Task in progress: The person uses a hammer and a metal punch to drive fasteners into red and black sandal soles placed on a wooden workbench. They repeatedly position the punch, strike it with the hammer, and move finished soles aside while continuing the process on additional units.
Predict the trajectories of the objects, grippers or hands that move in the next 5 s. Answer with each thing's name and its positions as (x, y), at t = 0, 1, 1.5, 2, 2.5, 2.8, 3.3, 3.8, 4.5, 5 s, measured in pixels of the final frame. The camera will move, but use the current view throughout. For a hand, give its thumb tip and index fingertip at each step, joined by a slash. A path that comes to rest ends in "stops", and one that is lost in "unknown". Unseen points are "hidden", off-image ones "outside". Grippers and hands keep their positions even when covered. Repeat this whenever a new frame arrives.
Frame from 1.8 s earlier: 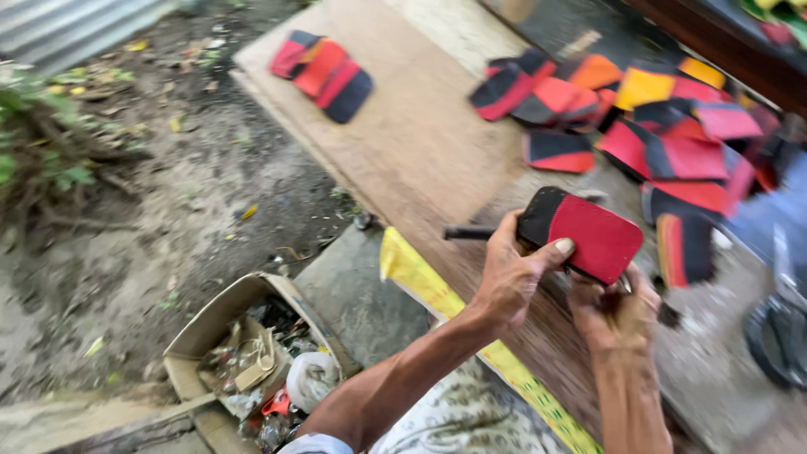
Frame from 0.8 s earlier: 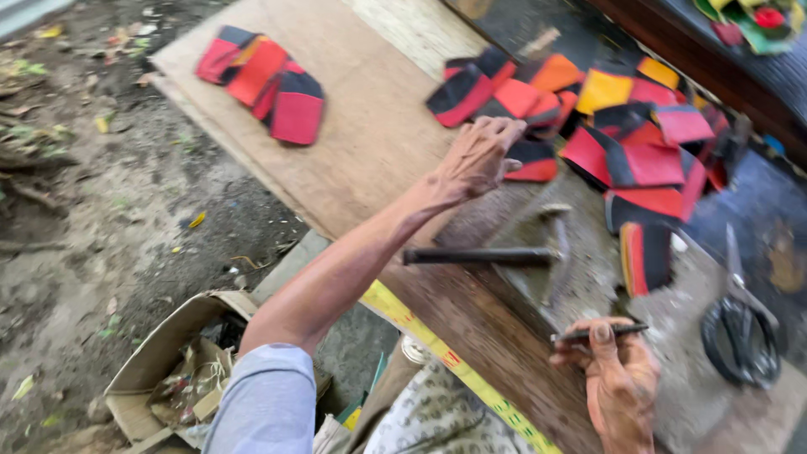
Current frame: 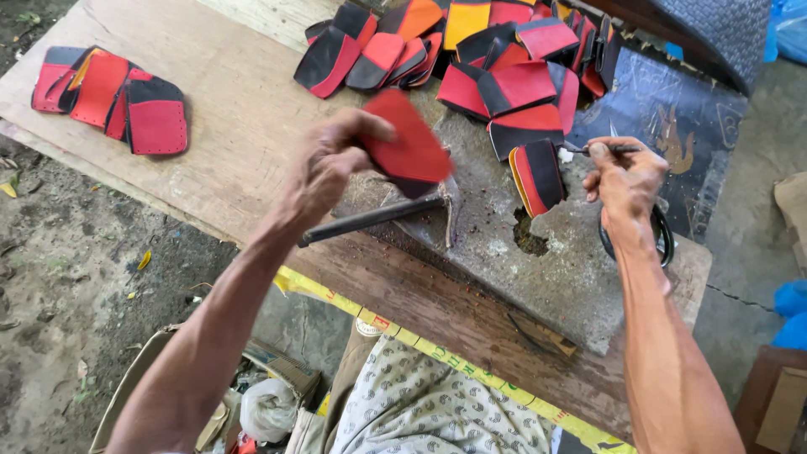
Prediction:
red and black leather piece: (406, 143) (522, 283) (513, 302) (458, 378) stops
claw hammer: (385, 214) (385, 214) (385, 214) (385, 214) (367, 224) (370, 247) (435, 345) (449, 325) (408, 313) (422, 437)
metal punch: (605, 149) (569, 268) (560, 264) (514, 259) (509, 254) (505, 251) (496, 252) (496, 254) (508, 254) (513, 256)
left hand: (359, 161)/(383, 141) (486, 256)/(492, 237) (480, 254)/(492, 237) (464, 237)/(483, 223) (415, 201)/(398, 195) (420, 215)/(398, 218) (496, 262)/(468, 239) (499, 231)/(494, 220) (457, 248)/(427, 241) (527, 263)/(551, 205)
right hand: (592, 147)/(593, 148) (566, 261)/(558, 260) (553, 263)/(549, 257) (503, 258)/(497, 261) (496, 256)/(495, 261) (493, 258)/(493, 261) (483, 256)/(489, 261) (484, 258)/(488, 263) (498, 257)/(497, 261) (498, 258)/(505, 272)

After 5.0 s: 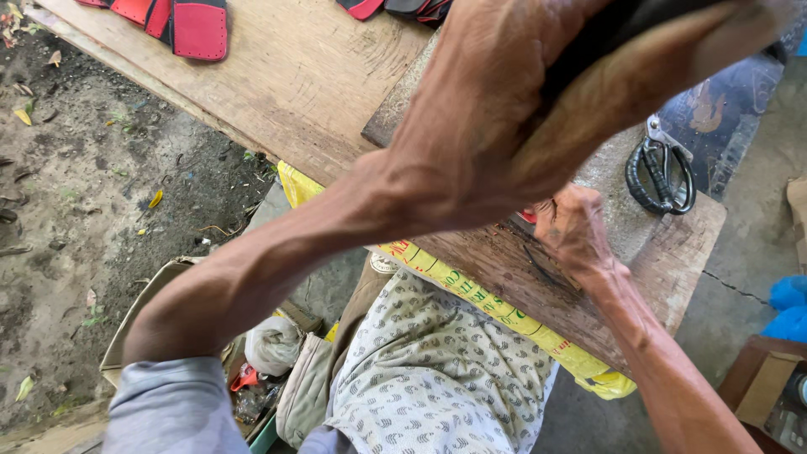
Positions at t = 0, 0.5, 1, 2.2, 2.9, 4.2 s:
red and black leather piece: (548, 172) (548, 172) (548, 172) (548, 172) (548, 172) (523, 169)
claw hammer: (605, 38) (522, 133) (517, 137) (518, 165) (475, 171) (493, 132)
metal punch: (550, 186) (554, 189) (551, 191) hidden (582, 190) (572, 190)
left hand: (620, 87)/(654, 28) (531, 151)/(503, 144) (527, 155)/(498, 148) (530, 181)/(502, 172) (474, 186)/(454, 174) (501, 177)/(485, 150)
right hand: (532, 191)/(537, 207) (540, 186)/(545, 191) (542, 190)/(546, 189) (540, 189)/(540, 184) (573, 183)/(566, 187) (575, 176)/(567, 183)

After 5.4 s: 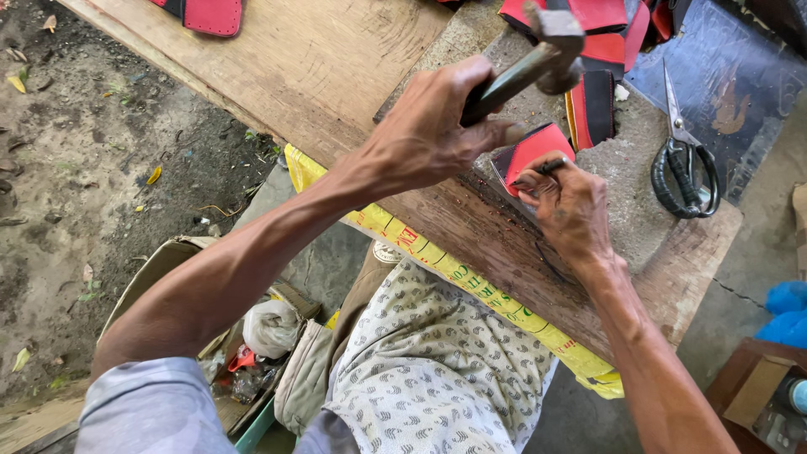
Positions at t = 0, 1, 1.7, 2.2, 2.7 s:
claw hammer: (489, 98) (519, 129) (566, 118) (588, 42) (463, 155)
metal punch: (538, 173) (538, 173) hidden hidden (591, 141)
left hand: (522, 131)/(484, 114) (519, 154)/(488, 144) (568, 144)/(541, 135) (623, 86)/(606, 62) (487, 162)/(476, 160)
right hand: (531, 169)/(523, 175) (530, 169)/(533, 175) (532, 173)/(528, 178) (534, 174)/(534, 178) (581, 131)/(579, 141)

